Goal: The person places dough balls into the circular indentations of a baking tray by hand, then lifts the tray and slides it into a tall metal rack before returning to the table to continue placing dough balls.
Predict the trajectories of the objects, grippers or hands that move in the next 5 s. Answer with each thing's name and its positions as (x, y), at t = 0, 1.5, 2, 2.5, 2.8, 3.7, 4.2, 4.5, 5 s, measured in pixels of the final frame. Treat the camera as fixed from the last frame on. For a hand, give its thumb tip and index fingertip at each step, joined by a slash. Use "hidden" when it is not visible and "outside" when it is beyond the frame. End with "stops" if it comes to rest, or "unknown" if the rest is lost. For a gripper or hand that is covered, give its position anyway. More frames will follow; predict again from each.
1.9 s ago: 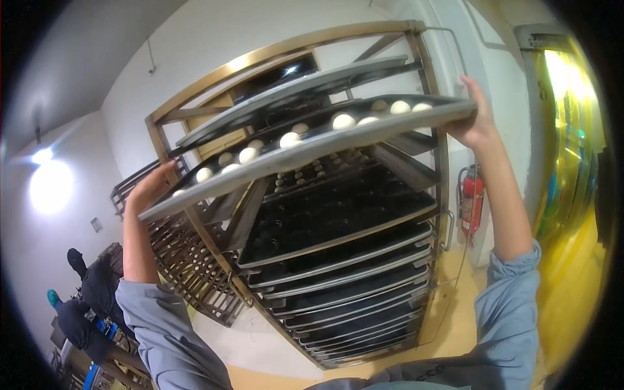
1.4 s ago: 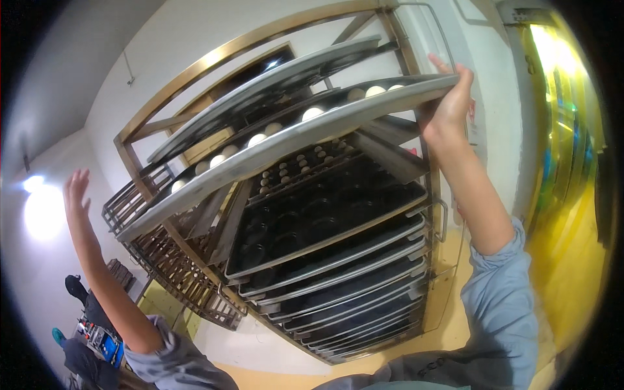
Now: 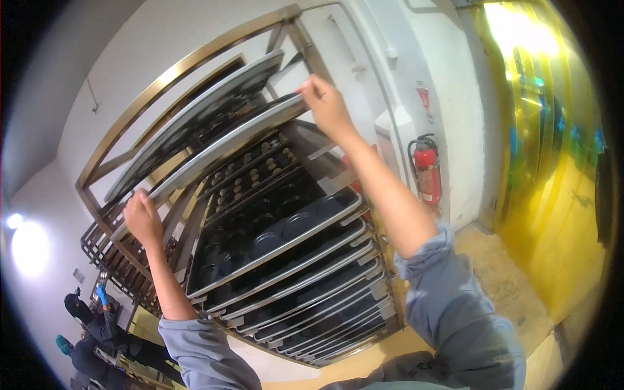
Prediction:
left hand: (141, 194)/(144, 197) outside unknown
right hand: (300, 85)/(300, 95) (308, 92)/(306, 81) unknown

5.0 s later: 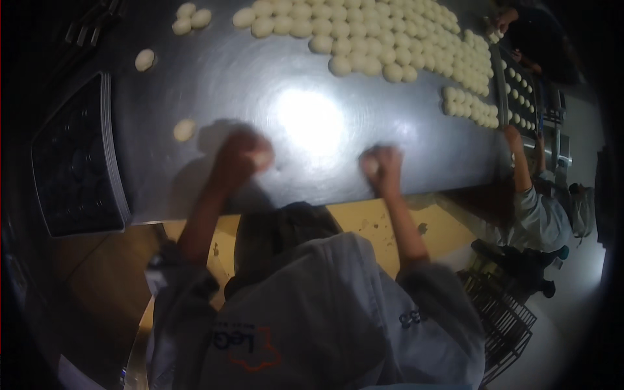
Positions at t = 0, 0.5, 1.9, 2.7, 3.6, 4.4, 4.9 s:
white dough ball: (255, 158) (306, 128) (106, 210) (108, 203) stops
white dough ball: (371, 166) (348, 128) (102, 155) (96, 154) stops
white dough ball: (184, 130) (184, 130) (184, 130) (184, 130) (186, 133) (200, 175) (225, 124)
white dough ball: hidden hidden hidden hidden (334, 65) (313, 161) (310, 109)
left hand: (277, 149)/(275, 143) (308, 133)/(306, 127) (118, 207)/(101, 202) (267, 260)/(283, 241) (194, 137)/(187, 110) (216, 170)/(212, 158) (237, 131)/(237, 123)
right hand: (360, 154)/(364, 149) (344, 137)/(352, 133) (107, 166)/(98, 150) (147, 82)/(155, 58) (317, 79)/(337, 67) (297, 165)/(297, 152) (301, 122)/(307, 112)

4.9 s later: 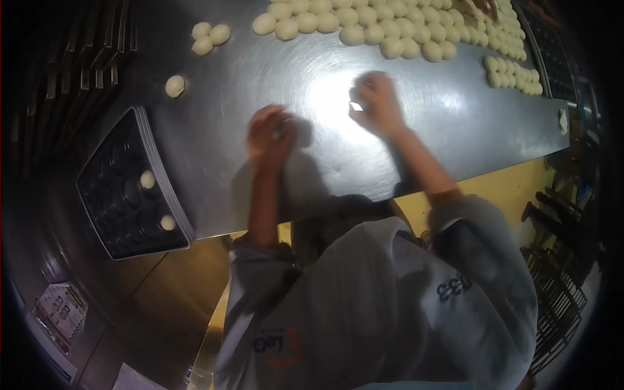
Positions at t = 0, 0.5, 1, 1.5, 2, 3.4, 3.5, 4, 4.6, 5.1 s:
white dough ball: (276, 132) (294, 162) (271, 164) (285, 148) (242, 198) hidden hidden hidden (144, 230) (144, 230)
white dough ball: (360, 103) (356, 152) (394, 141) (375, 131) (331, 95) (133, 139) stops
white dough ball: hidden hidden hidden hidden hidden (267, 27) (270, 28) (246, 74) (226, 181) (250, 176)
white dough ball: hidden hidden hidden hidden hidden hidden (283, 33) (258, 83) (234, 170) (360, 142)
left hand: (290, 135)/(288, 128) (299, 150)/(298, 144) (286, 156)/(284, 151) (297, 156)/(285, 128) (249, 202)/(231, 172) (288, 53)/(277, 20) (287, 45)/(281, 18) (249, 78)/(258, 63) (220, 166)/(236, 160) (266, 170)/(251, 158)
right hand: (353, 117)/(357, 106) (353, 148)/(357, 140) (381, 138)/(385, 135) (376, 142)/(377, 114) (326, 106)/(323, 86) (394, 124)/(397, 119) (386, 126)/(391, 121) (369, 125)/(375, 119) (363, 122)/(378, 83) (348, 144)/(356, 131)

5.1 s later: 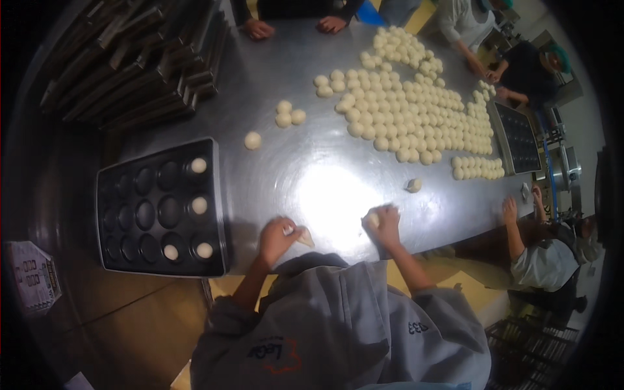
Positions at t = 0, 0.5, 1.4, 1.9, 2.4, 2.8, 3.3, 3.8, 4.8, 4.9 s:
white dough ball: (291, 232) (292, 227) (333, 213) (322, 226) (310, 220) (322, 211) (313, 210) (157, 267) (170, 174) (170, 175)
white dough ball: (373, 220) (377, 203) (350, 197) (369, 219) (383, 210) (372, 205) (377, 188) (174, 202) (169, 206) (169, 207)
left hand: (303, 230)/(292, 219) (301, 223)/(301, 215) (335, 214)/(332, 212) (328, 222)/(327, 220) (318, 213)/(316, 210) (332, 215)/(330, 201) (314, 219)/(315, 208) (166, 269)/(151, 255) (177, 174)/(164, 157) (200, 175)/(190, 159)
right hand: (365, 221)/(371, 212) (365, 203)/(371, 195) (352, 203)/(356, 198) (362, 218)/(363, 212) (373, 207)/(374, 202) (364, 212)/(364, 197) (375, 197)/(372, 185) (190, 208)/(180, 194) (385, 240)/(399, 233) (399, 216)/(417, 211)

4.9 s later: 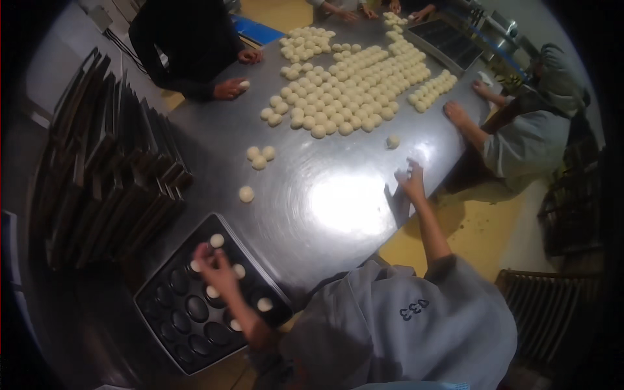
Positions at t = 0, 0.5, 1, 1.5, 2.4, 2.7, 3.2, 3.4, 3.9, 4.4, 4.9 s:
white dough ball: (393, 142) (378, 136) (365, 158) (376, 190) (400, 168) (397, 182) (391, 164) (365, 179) (383, 181) (376, 171) (367, 171)
white dough ball: hidden (311, 140) (323, 201) (359, 213) (337, 211) (352, 214) (331, 206) (353, 192) (358, 202) (342, 197) (271, 273)
left hand: (222, 251)/(204, 244) (316, 144)/(310, 135) (330, 196)/(320, 196) (363, 210)/(361, 210) (345, 201)/(342, 199) (356, 207)/(352, 204) (334, 201)/(332, 198) (354, 192)/(351, 189) (360, 195)/(358, 191) (346, 197)/(339, 190) (281, 274)/(260, 269)
right hand: (397, 174)/(408, 159) (372, 139)/(375, 136) (360, 169)/(358, 158) (372, 196)/(375, 190) (388, 180)/(390, 175) (389, 187)/(388, 180) (382, 167)/(383, 162) (366, 181)/(363, 175) (375, 181)/(373, 178) (371, 180)/(369, 163) (361, 177)/(357, 169)

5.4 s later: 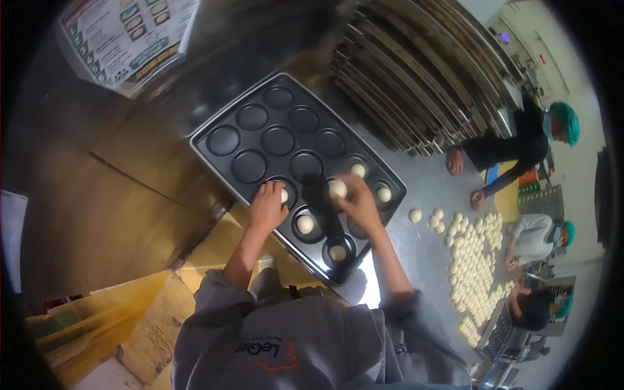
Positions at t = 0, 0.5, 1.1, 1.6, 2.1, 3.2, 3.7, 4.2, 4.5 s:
white dough ball: (337, 189) (312, 168) stops
white dough ball: hidden hidden hidden (454, 243) (377, 291) (386, 286) (382, 292) (387, 301) (393, 305)
white dough ball: hidden hidden hidden hidden (405, 312) (409, 304) (421, 327) (418, 326) (414, 329)
left hand: (286, 207)/(284, 184) (288, 203)/(282, 182) (313, 233)/(310, 217) (383, 286)/(393, 274) (377, 296)/(382, 287) (393, 288)/(386, 285) (388, 294)/(396, 276) (390, 303)/(394, 301) (398, 304)/(401, 302)
right hand: (335, 197)/(339, 179) (353, 218)/(364, 203) (442, 262)/(453, 257) (450, 249)/(452, 243) (405, 312)/(412, 301) (412, 298)/(408, 303) (418, 319)/(426, 316) (415, 319)/(419, 316) (414, 321)/(419, 316)

